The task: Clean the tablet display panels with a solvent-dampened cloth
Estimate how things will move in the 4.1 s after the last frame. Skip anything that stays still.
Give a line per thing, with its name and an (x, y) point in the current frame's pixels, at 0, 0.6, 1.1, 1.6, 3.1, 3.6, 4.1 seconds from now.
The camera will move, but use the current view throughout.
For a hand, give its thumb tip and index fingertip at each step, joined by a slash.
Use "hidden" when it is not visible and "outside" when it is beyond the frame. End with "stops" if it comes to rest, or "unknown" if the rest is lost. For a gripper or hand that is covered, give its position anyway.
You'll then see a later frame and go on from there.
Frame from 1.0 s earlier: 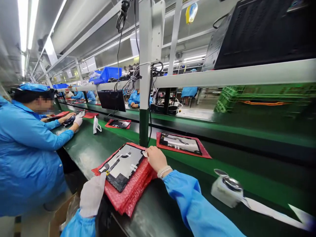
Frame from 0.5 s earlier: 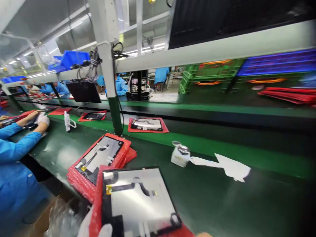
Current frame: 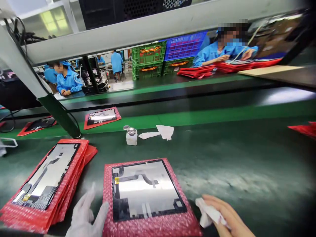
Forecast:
tablet display panel: (146, 190) (142, 194) (147, 192) (150, 194) (138, 203) (142, 200) (150, 190)
white wiping cloth: (209, 212) (168, 195) (135, 217) (137, 191) (148, 163) (143, 206) (205, 179)
left hand: (107, 202)/(95, 189) (125, 195)/(125, 186) (128, 204)/(131, 194) (126, 207)/(129, 192) (124, 218)/(126, 204) (124, 215)/(128, 209) (124, 200)/(132, 195)
right hand: (209, 211)/(198, 202) (173, 194)/(164, 189) (143, 205)/(133, 199) (141, 191)/(133, 187) (143, 170)/(142, 170) (156, 209)/(149, 198) (209, 182)/(201, 175)

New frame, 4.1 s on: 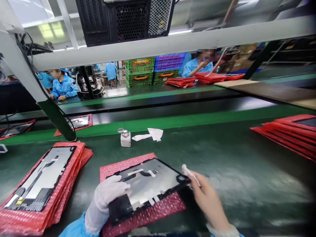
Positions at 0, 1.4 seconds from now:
white wiping cloth: (189, 173) (148, 155)
left hand: (120, 194)/(127, 189) (113, 190)/(116, 188)
right hand: (191, 174)/(186, 170) (152, 155)/(151, 159)

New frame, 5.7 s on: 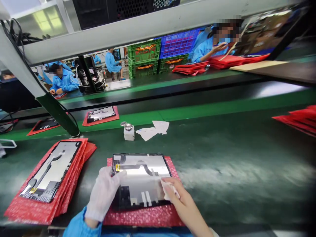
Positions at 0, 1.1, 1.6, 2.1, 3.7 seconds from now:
tablet display panel: (142, 180) (144, 187) (148, 188) hidden outside
white wiping cloth: (169, 190) (135, 167) (160, 160) (150, 167) (148, 184)
left hand: (120, 175)/(119, 167) (129, 197)/(129, 186) (128, 197)/(128, 190) unknown
right hand: (167, 185)/(161, 180) (135, 166)/(134, 170) (158, 160)/(156, 163) (158, 162)/(156, 165) (150, 191)/(145, 188)

